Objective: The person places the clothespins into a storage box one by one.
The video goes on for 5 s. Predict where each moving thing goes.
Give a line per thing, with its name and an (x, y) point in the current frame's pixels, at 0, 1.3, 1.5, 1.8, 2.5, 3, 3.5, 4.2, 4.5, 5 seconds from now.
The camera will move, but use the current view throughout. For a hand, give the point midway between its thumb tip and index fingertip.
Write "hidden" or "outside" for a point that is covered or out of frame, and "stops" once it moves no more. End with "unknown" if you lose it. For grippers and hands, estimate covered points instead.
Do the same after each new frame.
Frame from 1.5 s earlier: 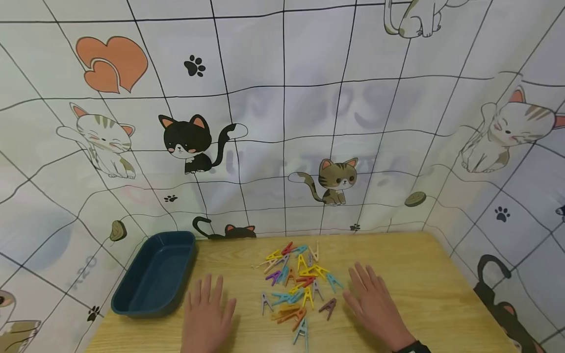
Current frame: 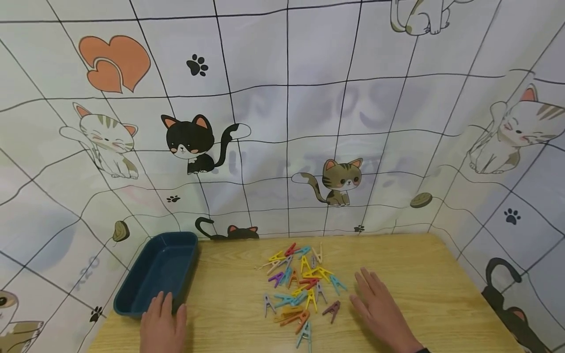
dark blue storage box: (158, 274) (160, 275) (163, 276) (168, 278) (187, 283) (189, 283) (190, 284) (196, 286) (206, 286) (223, 285)
left hand: (179, 300) (178, 307) (182, 307) (191, 309) (215, 316) (200, 305) (158, 311) (161, 315) (171, 314) (188, 312)
right hand: (358, 284) (348, 282) (342, 282) (328, 284) (295, 297) (289, 299) (280, 303) (287, 304) (294, 300) (308, 292)

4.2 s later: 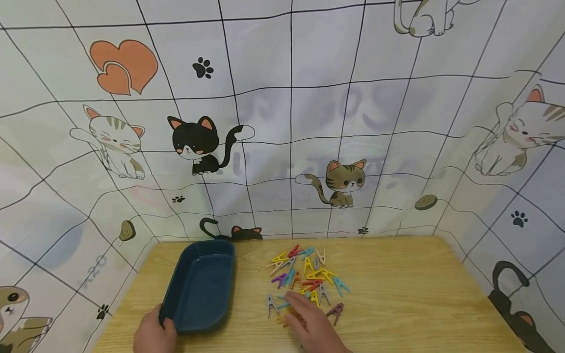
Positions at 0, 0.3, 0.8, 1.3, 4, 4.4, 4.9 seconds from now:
dark blue storage box: (200, 285) (210, 286) (226, 285) (236, 284) (240, 281) stops
pale blue clothespin: (307, 337) (307, 337) (307, 337) (307, 337) (311, 329) (311, 322) (303, 307)
left hand: (165, 313) (175, 313) (192, 311) (203, 308) (210, 304) stops
right hand: (290, 305) (297, 301) (311, 293) (321, 289) (324, 349) (325, 339) (317, 324)

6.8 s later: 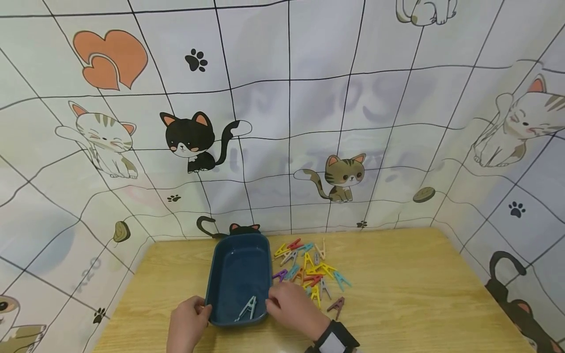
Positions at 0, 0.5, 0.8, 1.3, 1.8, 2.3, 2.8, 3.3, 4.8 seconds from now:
orange clothespin: (302, 317) (302, 317) (302, 317) (302, 317) (302, 314) (303, 315) (303, 313) (285, 304) (259, 292)
right hand: (275, 304) (298, 297) (312, 298) (313, 319) (308, 328) (316, 330) (317, 325) (301, 313) (295, 306)

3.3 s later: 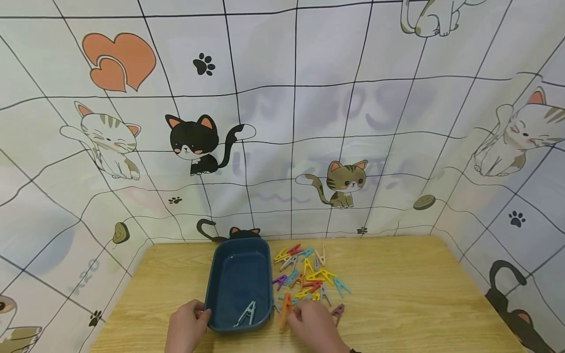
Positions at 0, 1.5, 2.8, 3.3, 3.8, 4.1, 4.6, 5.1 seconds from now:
orange clothespin: (285, 310) (259, 296) stops
amber clothespin: hidden hidden (288, 316) (287, 313) (295, 297) (286, 295) (266, 305) (258, 309)
right hand: (301, 319) (295, 312) (292, 321) (299, 316) (308, 303) (301, 298) (280, 304) (282, 304)

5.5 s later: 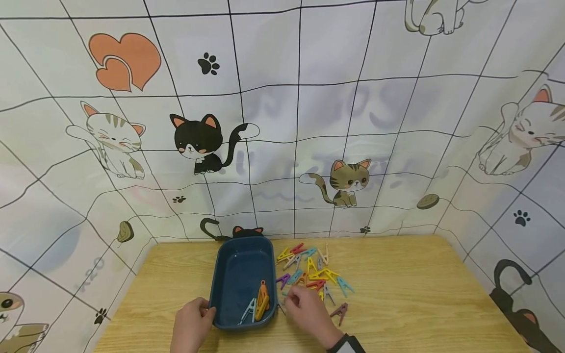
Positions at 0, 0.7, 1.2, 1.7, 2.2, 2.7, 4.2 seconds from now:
lavender gray clothespin: (282, 308) (282, 308) (282, 304) (282, 300) (283, 287) (266, 308) (256, 317)
right hand: (289, 303) (288, 312) (287, 313) (293, 310) (293, 298) (277, 307) (317, 293)

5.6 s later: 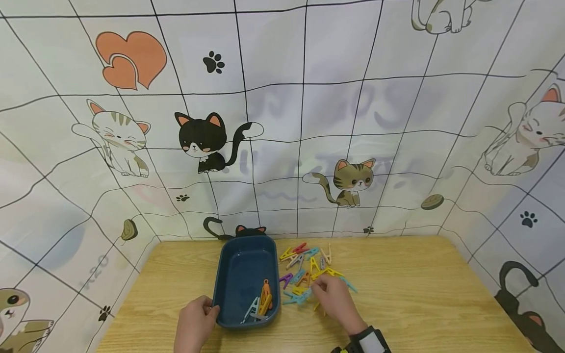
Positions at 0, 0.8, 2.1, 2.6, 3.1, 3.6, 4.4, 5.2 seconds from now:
turquoise clothespin: (304, 296) (272, 300) (263, 313) stops
mauve brown clothespin: (342, 313) (342, 313) (342, 313) (342, 313) (341, 310) (340, 305) (285, 289) (268, 312)
right hand: (315, 288) (281, 295) (336, 300) (346, 313) (350, 327) (351, 322) (298, 299) (301, 301)

